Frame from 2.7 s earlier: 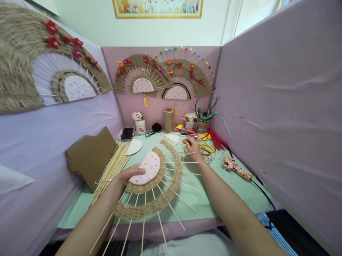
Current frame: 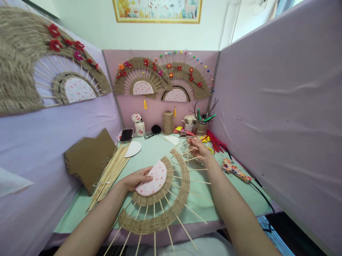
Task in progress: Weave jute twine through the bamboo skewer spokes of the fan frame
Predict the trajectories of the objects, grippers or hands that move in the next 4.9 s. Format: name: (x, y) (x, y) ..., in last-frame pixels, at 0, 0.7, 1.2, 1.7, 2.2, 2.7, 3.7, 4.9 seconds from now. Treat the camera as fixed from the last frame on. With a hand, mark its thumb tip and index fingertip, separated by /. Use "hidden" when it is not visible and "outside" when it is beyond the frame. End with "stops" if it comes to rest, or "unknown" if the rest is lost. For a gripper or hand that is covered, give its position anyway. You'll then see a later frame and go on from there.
left hand: (152, 179)/(160, 169) (152, 180)/(159, 170) (152, 180)/(159, 170) (153, 182)/(161, 172) (153, 183)/(161, 173) (153, 180)/(160, 170) (152, 174)/(157, 165) (164, 163)/(164, 162)
right hand: (191, 140)/(191, 139) (189, 141)/(187, 139) (188, 143)/(188, 140) (181, 146)/(179, 143) (175, 141)/(171, 139) (185, 139)/(184, 140) (175, 150)/(173, 147) (177, 150)/(177, 150)

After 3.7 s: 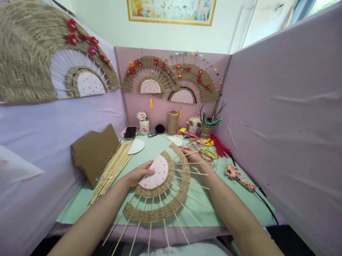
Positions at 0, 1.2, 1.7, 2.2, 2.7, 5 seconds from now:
left hand: (155, 173)/(160, 165) (168, 163)/(167, 162) (166, 166)/(167, 164) (165, 166)/(165, 164) (167, 166)/(167, 164) (163, 159)/(162, 158)
right hand: (179, 150)/(177, 148) (181, 151)/(180, 152) (178, 152)/(180, 153) (184, 147)/(181, 146) (186, 146)/(186, 147) (184, 150)/(183, 150)

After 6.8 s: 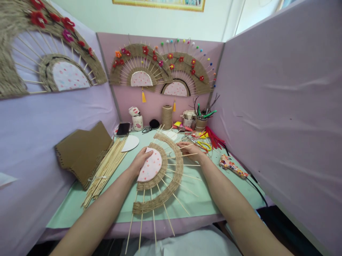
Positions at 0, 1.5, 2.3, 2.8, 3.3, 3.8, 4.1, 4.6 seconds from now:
semicircular woven fan frame with bamboo spokes: (159, 176) (159, 173) (159, 174) (157, 177) (160, 181) (160, 187) (152, 180) (152, 171)
left hand: (155, 151)/(153, 150) (153, 150)/(150, 148) (152, 152)/(149, 151) (148, 140)/(147, 137) (146, 140)/(144, 140) (151, 153)/(151, 153) (148, 149)/(146, 148) (141, 144)/(139, 143)

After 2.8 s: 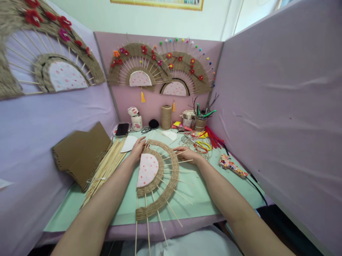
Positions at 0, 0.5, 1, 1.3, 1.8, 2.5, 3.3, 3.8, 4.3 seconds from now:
semicircular woven fan frame with bamboo spokes: (157, 178) (160, 182) (160, 187) (152, 181) (152, 172) (152, 172) (153, 165) (150, 164) (149, 162)
left hand: (147, 140)/(146, 137) (145, 141)/(144, 141) (150, 154)/(151, 154) (147, 149)/(145, 149) (140, 145)/(138, 144) (141, 145)/(139, 145) (137, 142)/(137, 141) (134, 143)/(135, 142) (132, 143)/(132, 141)
right hand: (174, 155)/(171, 152) (174, 155)/(170, 154) (174, 156)/(170, 155) (174, 155)/(170, 154) (178, 147)/(175, 147) (180, 142)/(180, 143) (177, 149)/(174, 147) (179, 145)/(178, 145) (182, 142)/(184, 143)

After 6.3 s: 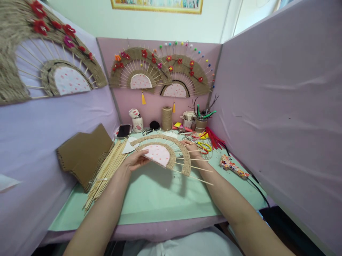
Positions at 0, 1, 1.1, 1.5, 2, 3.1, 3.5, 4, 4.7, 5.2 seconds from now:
semicircular woven fan frame with bamboo spokes: (165, 151) (147, 142) (145, 142) (144, 141) (146, 142) (145, 142) (143, 141) (157, 136) (150, 137) (149, 138)
loose strand of jute twine: (195, 146) (187, 149) (187, 149) (187, 151) stops
left hand: (148, 152)/(150, 147) (139, 143)/(140, 140) (137, 143)/(137, 139) (137, 142)/(136, 139) (137, 142)/(139, 139) (137, 143)/(136, 140) (135, 142)/(136, 139) (149, 136)/(150, 133) (144, 140)/(144, 137) (142, 140)/(143, 137)

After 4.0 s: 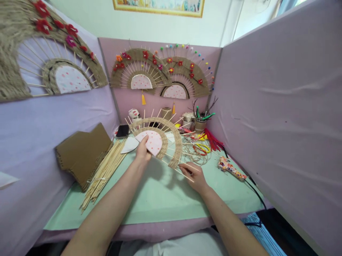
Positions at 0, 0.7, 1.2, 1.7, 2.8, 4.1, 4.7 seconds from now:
semicircular woven fan frame with bamboo spokes: (156, 137) (149, 138) (148, 138) (148, 138) (156, 142) (154, 143) (163, 147)
left hand: (148, 137)/(149, 134) (143, 141)/(143, 138) (141, 141)/(142, 138) (141, 141)/(141, 138) (149, 143)/(150, 140) (147, 143)/(146, 141) (156, 146)/(156, 144)
right hand: (182, 169)/(178, 169) (186, 165)/(181, 161) (187, 165)/(186, 168) (189, 170)/(187, 170) (186, 166)/(185, 169) (190, 166)/(188, 167) (187, 165)/(189, 171)

